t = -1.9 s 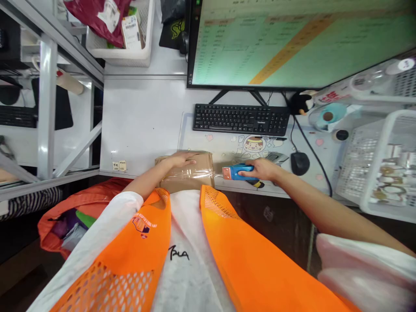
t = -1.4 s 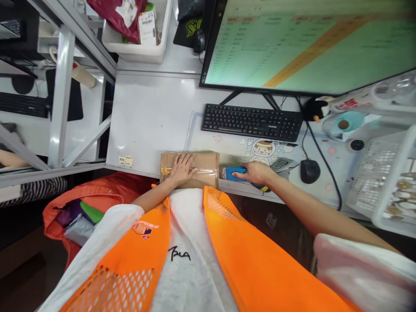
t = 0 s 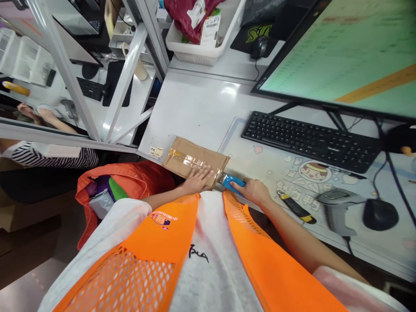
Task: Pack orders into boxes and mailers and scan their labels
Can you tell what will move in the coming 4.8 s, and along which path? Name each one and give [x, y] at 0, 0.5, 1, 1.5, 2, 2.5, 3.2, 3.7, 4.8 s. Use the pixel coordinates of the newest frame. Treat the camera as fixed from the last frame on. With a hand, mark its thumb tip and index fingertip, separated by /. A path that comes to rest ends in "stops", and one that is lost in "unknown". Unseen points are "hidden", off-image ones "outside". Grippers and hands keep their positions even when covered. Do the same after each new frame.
blue tape dispenser: [233, 183] [232, 183] [232, 183] [237, 185] [247, 190] [230, 180] [227, 175] [248, 184] [258, 171]
left hand: [209, 185]/[210, 170] [207, 181]/[213, 170] [183, 162]/[175, 149] [217, 177]/[216, 160] [216, 177]/[215, 160] [214, 175]/[215, 161] [208, 175]/[215, 163] [206, 175]/[214, 163] [182, 151]/[173, 142]
right hand: [231, 182]/[242, 189] [231, 182]/[243, 189] [231, 182]/[242, 188] [237, 184]/[247, 190] [250, 191]/[257, 198] [230, 178]/[241, 184] [220, 175]/[228, 176] [244, 179]/[256, 191] [201, 183]/[217, 166]

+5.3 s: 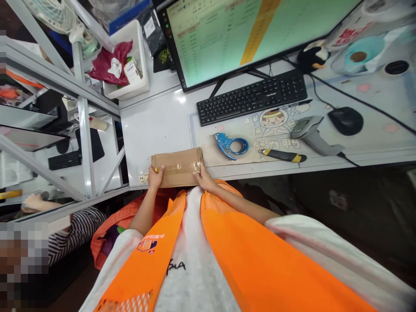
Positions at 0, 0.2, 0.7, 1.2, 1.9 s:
left hand: [163, 166]/[153, 164] [163, 166]/[158, 168] [162, 167]/[161, 172] [161, 168]/[160, 170] [170, 169]/[153, 162]
right hand: [194, 171]/[201, 159] [194, 171]/[199, 160] [192, 166]/[198, 167] [194, 165]/[198, 166] [189, 168]/[198, 162]

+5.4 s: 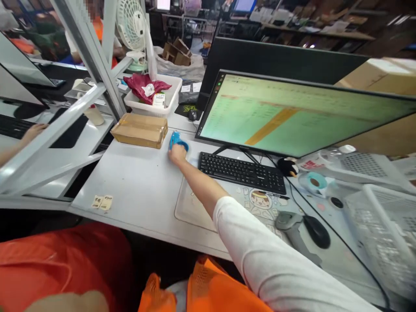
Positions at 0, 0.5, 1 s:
blue tape dispenser: [177, 144] [182, 155] [182, 155]
black wired mouse: [317, 231] [325, 240] [331, 247]
right hand: [168, 152]/[172, 152] [256, 196]/[256, 186] [315, 232]/[320, 221]

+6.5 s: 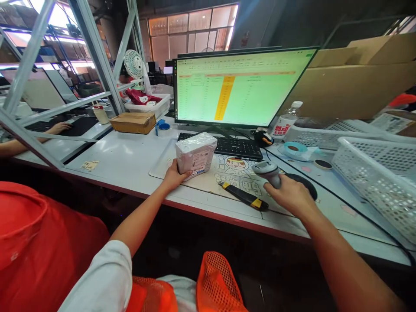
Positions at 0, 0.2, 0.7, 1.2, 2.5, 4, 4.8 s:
grey barcode scanner: [268, 173] [253, 190] [255, 166] hidden hidden [253, 174] [253, 174]
white plastic mailer parcel: [196, 155] [194, 156] [194, 156] [190, 153] [178, 168] [188, 182] [182, 168]
black and yellow utility knife: [244, 196] [244, 196] [244, 196] [244, 196] [244, 196] [243, 186] [232, 158]
left hand: [190, 173]/[182, 163] [190, 170]/[181, 162] [190, 168]/[182, 162] [185, 164]/[173, 153] [166, 177]/[162, 165] [170, 142]/[165, 137] [172, 178]/[162, 160]
right hand: [262, 184]/[269, 186] [255, 204]/[254, 201] [256, 180]/[260, 182] [251, 155]/[252, 151] [232, 155]/[236, 150] [242, 189]/[242, 182] [231, 166]/[235, 154]

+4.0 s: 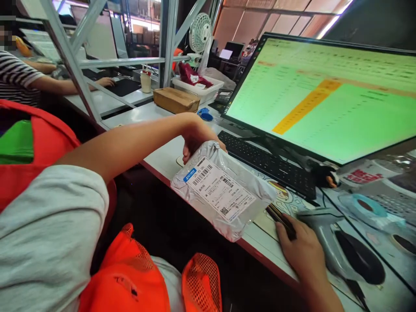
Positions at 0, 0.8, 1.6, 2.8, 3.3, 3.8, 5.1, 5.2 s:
white plastic mailer parcel: [221, 189] [217, 170] [230, 194] [233, 184] [227, 185] [227, 188] [222, 185] [222, 186]
black and yellow utility knife: [281, 220] [305, 189] [266, 188] [286, 191] [285, 206] hidden hidden [272, 205]
left hand: [219, 136]/[214, 128] [201, 176]/[198, 153] [215, 191]/[220, 161] [237, 189]/[232, 182] [234, 198]/[217, 191] [225, 194]/[220, 189] [213, 192]/[222, 178] [218, 194]/[228, 178]
right hand: [278, 223]/[279, 214] [283, 194]/[293, 181] [267, 197]/[250, 179] [270, 184]/[267, 174] [228, 168]/[230, 163] [227, 173]/[227, 164] [255, 172]/[254, 165] [273, 190]/[276, 185]

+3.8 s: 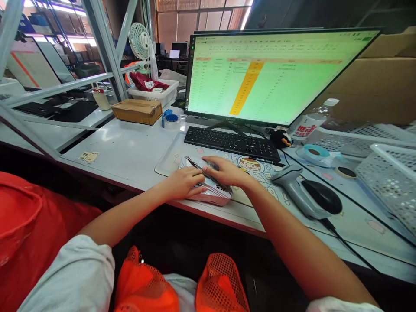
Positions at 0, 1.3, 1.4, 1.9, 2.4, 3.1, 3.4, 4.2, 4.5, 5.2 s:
white plastic mailer parcel: [207, 182] [201, 182] [201, 182] [203, 171] [192, 174] [190, 188] [183, 168] [177, 175] [188, 192] [192, 200]
black and yellow utility knife: hidden hidden [245, 184] [260, 179] [247, 194] [241, 192] [231, 195] [263, 197] [237, 192] [260, 195]
left hand: [206, 189]/[201, 185] [195, 191]/[199, 175] [200, 191]/[203, 172] [202, 165]/[198, 165] [205, 154]/[198, 157] [201, 168]/[190, 178] [181, 145]/[171, 159] [174, 151]/[163, 165] [193, 164]/[179, 177] [209, 193]/[184, 188]
right hand: [202, 168]/[201, 159] [224, 158]/[223, 152] [244, 169]/[245, 163] [274, 182]/[264, 179] [251, 200]/[255, 199] [232, 191]/[224, 172] [235, 197]/[222, 180] [258, 198]/[245, 176] [232, 191]/[216, 170] [241, 188]/[236, 172]

